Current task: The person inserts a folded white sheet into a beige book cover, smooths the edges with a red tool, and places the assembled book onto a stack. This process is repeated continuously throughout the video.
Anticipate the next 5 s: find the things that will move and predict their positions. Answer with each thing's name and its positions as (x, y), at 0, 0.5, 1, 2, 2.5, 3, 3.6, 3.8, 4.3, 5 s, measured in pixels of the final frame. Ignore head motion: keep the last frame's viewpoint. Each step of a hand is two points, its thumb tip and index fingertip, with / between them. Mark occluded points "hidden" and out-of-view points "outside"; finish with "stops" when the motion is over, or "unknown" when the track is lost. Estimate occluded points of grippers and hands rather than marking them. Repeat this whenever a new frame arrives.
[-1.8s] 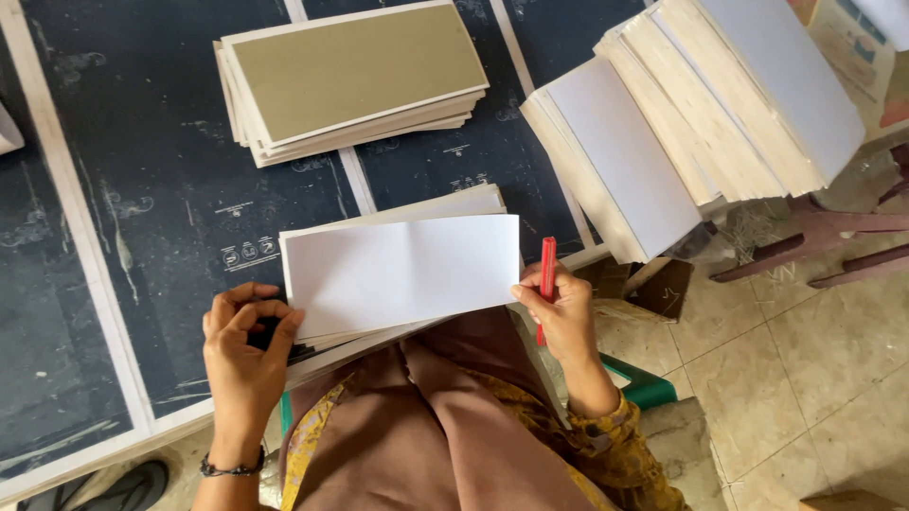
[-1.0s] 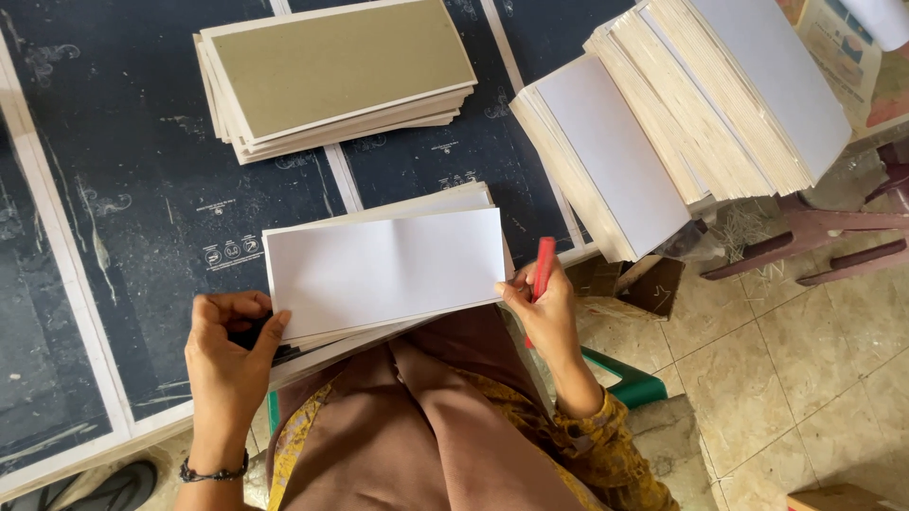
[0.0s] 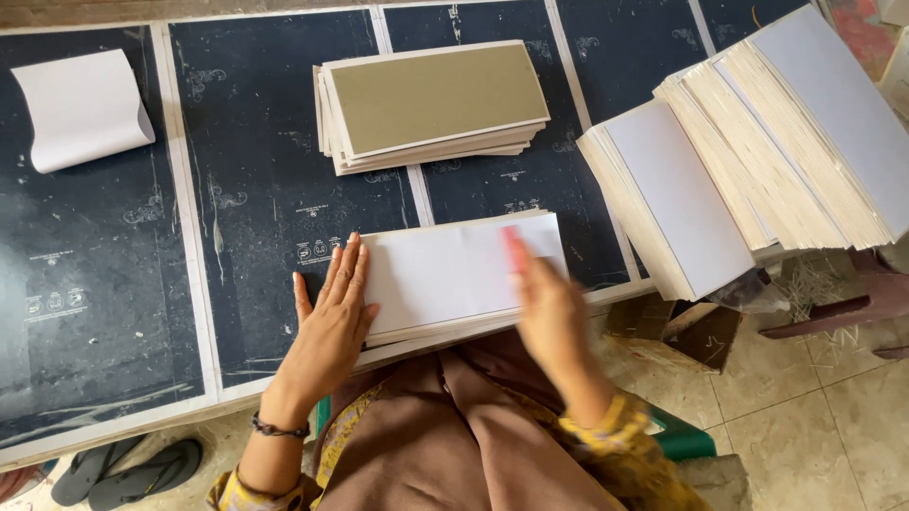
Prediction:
red smoothing tool: (518, 258) (521, 228) (532, 218) (523, 259) (500, 220) (616, 269) (570, 258) (584, 267) (597, 276) (511, 289)
folded white sheet: (457, 274) (444, 275) (441, 276) (474, 268) (475, 269) (475, 269) hidden hidden hidden hidden
folded white sheet: (85, 109) (85, 109) (85, 109) (85, 109) (85, 109) (85, 109) (85, 109) (85, 109) (83, 97) (412, 277)
beige book cover: (436, 98) (436, 98) (436, 98) (436, 98) (436, 98) (474, 107) (464, 265) stops
left hand: (378, 309)/(366, 248) (384, 314)/(364, 251) (383, 316)/(371, 260) (382, 316)/(368, 254) (412, 160)/(400, 117) (393, 135)/(402, 122) (378, 306)/(325, 263) (383, 311)/(333, 259) (95, 166)/(88, 125) (406, 297)/(389, 275)
right hand: (520, 280)/(510, 236) (519, 248)/(524, 219) (536, 239)/(536, 212) (536, 287)/(526, 240) (508, 246)/(499, 210) (616, 247)/(605, 239) (560, 268)/(572, 286) (563, 268)/(560, 268) (572, 258)/(569, 257) (477, 293)/(484, 295)

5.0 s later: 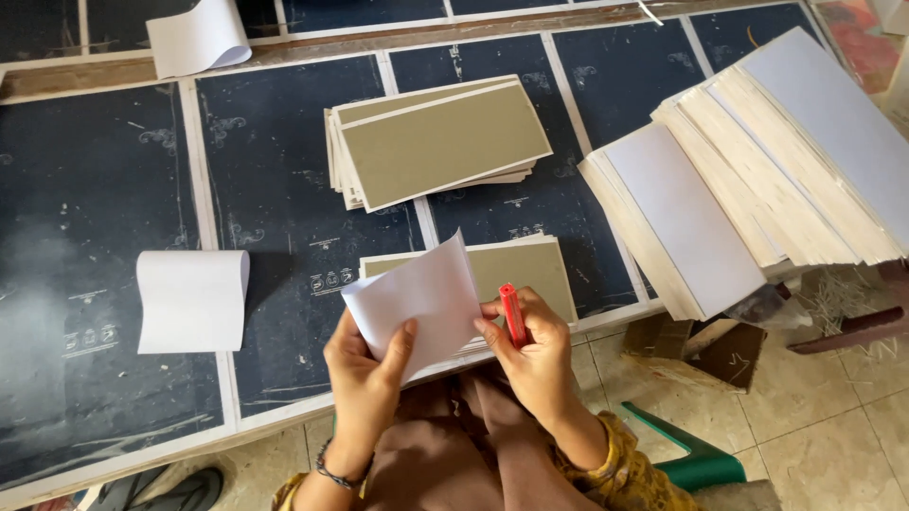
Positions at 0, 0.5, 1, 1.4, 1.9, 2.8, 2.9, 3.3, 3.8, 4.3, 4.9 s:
red smoothing tool: (513, 315) (566, 314) (608, 314) (604, 310) (600, 304) (595, 303) (594, 305) (508, 275) (546, 283) (544, 240) (506, 278)
folded white sheet: (416, 305) (540, 353) (480, 290) (479, 288) (460, 295) stops
left hand: (410, 325)/(395, 303) (467, 324)/(463, 321) (370, 329)/(363, 332) (373, 327)/(367, 329) (369, 328)/(365, 327) (538, 366)/(530, 292) (530, 350)/(507, 270) (390, 332)/(381, 274) (385, 340)/(372, 282) stops
right hand: (480, 320)/(486, 321) (538, 308)/(545, 309) (576, 306)/(584, 299) (572, 302)/(579, 297) (568, 307)/(576, 307) (564, 308)/(581, 300) (563, 308)/(583, 299) (511, 295)/(499, 253) (543, 305)/(550, 272) (546, 258)/(549, 233) (520, 302)/(508, 258)

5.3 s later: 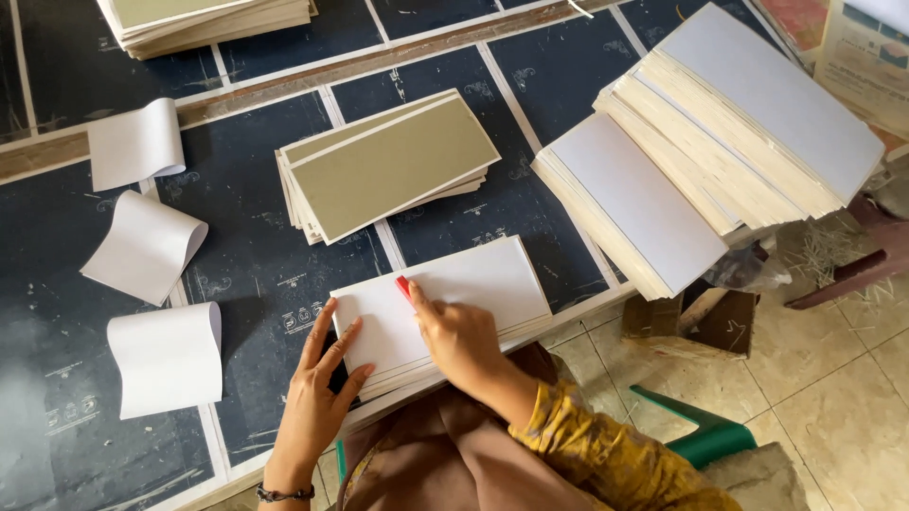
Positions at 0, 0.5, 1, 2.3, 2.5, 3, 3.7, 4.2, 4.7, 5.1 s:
red smoothing tool: (406, 290) (547, 273) (578, 285) (478, 324) (487, 324) (480, 293) (573, 298) stops
folded white sheet: (166, 359) (166, 359) (166, 359) (388, 320) (424, 321) (513, 369) (443, 305) (433, 313) (426, 317) (424, 318)
beige book cover: (393, 168) (393, 168) (440, 303) (483, 282) (483, 282) (483, 282) hidden hidden hidden hidden
left hand: (369, 368)/(359, 321) (365, 242)/(349, 206) (378, 376)/(394, 342) (397, 377)/(367, 404) (425, 380)/(411, 392) (435, 350)/(433, 346) (345, 372)/(341, 377) (338, 374)/(337, 374) (339, 376)/(335, 375) (343, 380)/(313, 374)
right hand: (424, 312)/(408, 283) (545, 256)/(544, 233) (576, 256)/(555, 258) (443, 326)/(444, 320) (455, 327)/(461, 325) (482, 317)/(488, 317) (538, 296)/(546, 293) (538, 300)/(548, 297) (531, 303)/(540, 305) (533, 305)/(554, 296)

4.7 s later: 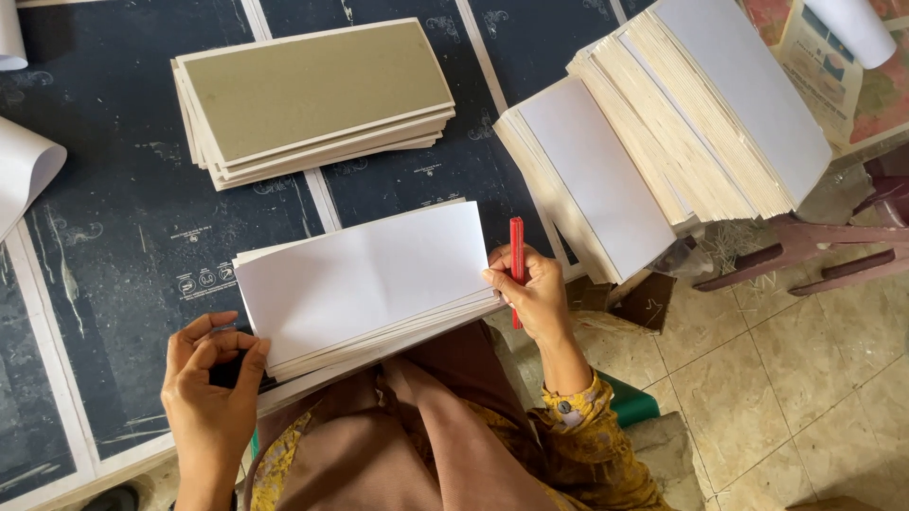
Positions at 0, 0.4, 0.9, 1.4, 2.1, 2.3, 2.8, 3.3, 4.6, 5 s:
red smoothing tool: (517, 267) (521, 269) (507, 255) (339, 307) (443, 206) (390, 215) (473, 246) (476, 268) (298, 304) (467, 229)
left hand: (259, 346)/(254, 345) (264, 350)/(226, 343) (409, 343)/(366, 265) (294, 348)/(258, 279) (297, 354)/(251, 279) (296, 353)/(251, 279) (276, 341)/(263, 283) (292, 351)/(263, 283) stops
right hand: (484, 275)/(493, 277) (485, 276)/(509, 269) (487, 279)/(502, 256) (363, 331)/(326, 290) (450, 232)/(445, 203) (399, 246)/(399, 212) (475, 269)/(479, 245) (488, 292)/(489, 260) (333, 330)/(312, 300) (489, 255)/(478, 219)

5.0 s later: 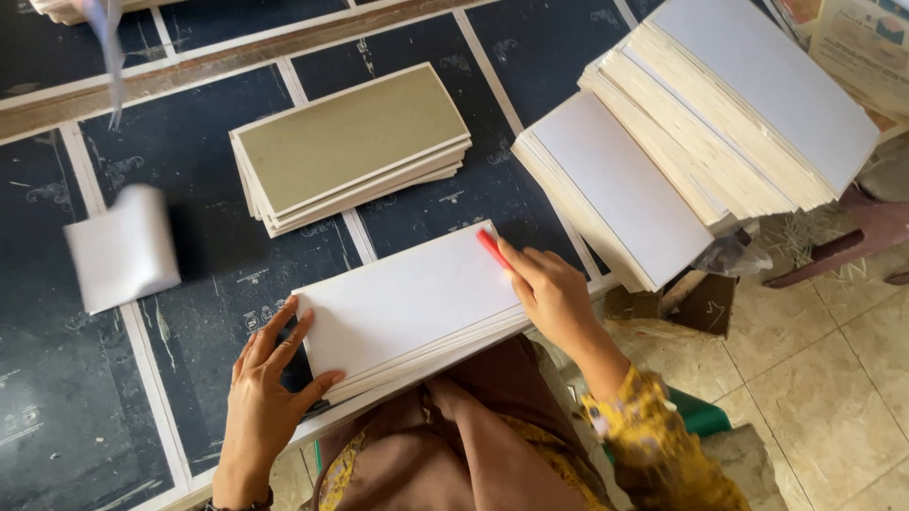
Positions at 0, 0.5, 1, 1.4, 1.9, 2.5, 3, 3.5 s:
red smoothing tool: (493, 248) (514, 217) (532, 213) (533, 214) (535, 216) (539, 239) (531, 248) (565, 274)
folded white sheet: (125, 253) (125, 253) (125, 253) (125, 253) (125, 253) (125, 253) (125, 253) (83, 309)
beige book cover: (351, 139) (351, 139) (349, 147) (351, 149) (331, 104) (415, 305) (417, 297) (417, 297)
left hand: (338, 376)/(309, 312) (327, 215)/(303, 170) (306, 220)/(302, 195) (290, 222)/(297, 193) (218, 131)/(229, 124) (358, 391)/(335, 347) (232, 301)/(212, 283) (147, 312)/(102, 323)
right hand: (517, 271)/(501, 238) (527, 235)/(522, 221) (531, 231)/(535, 227) (529, 234)/(536, 230) (530, 234)/(536, 232) (530, 255)/(523, 243) (518, 264)/(517, 259) (545, 274)/(541, 257)

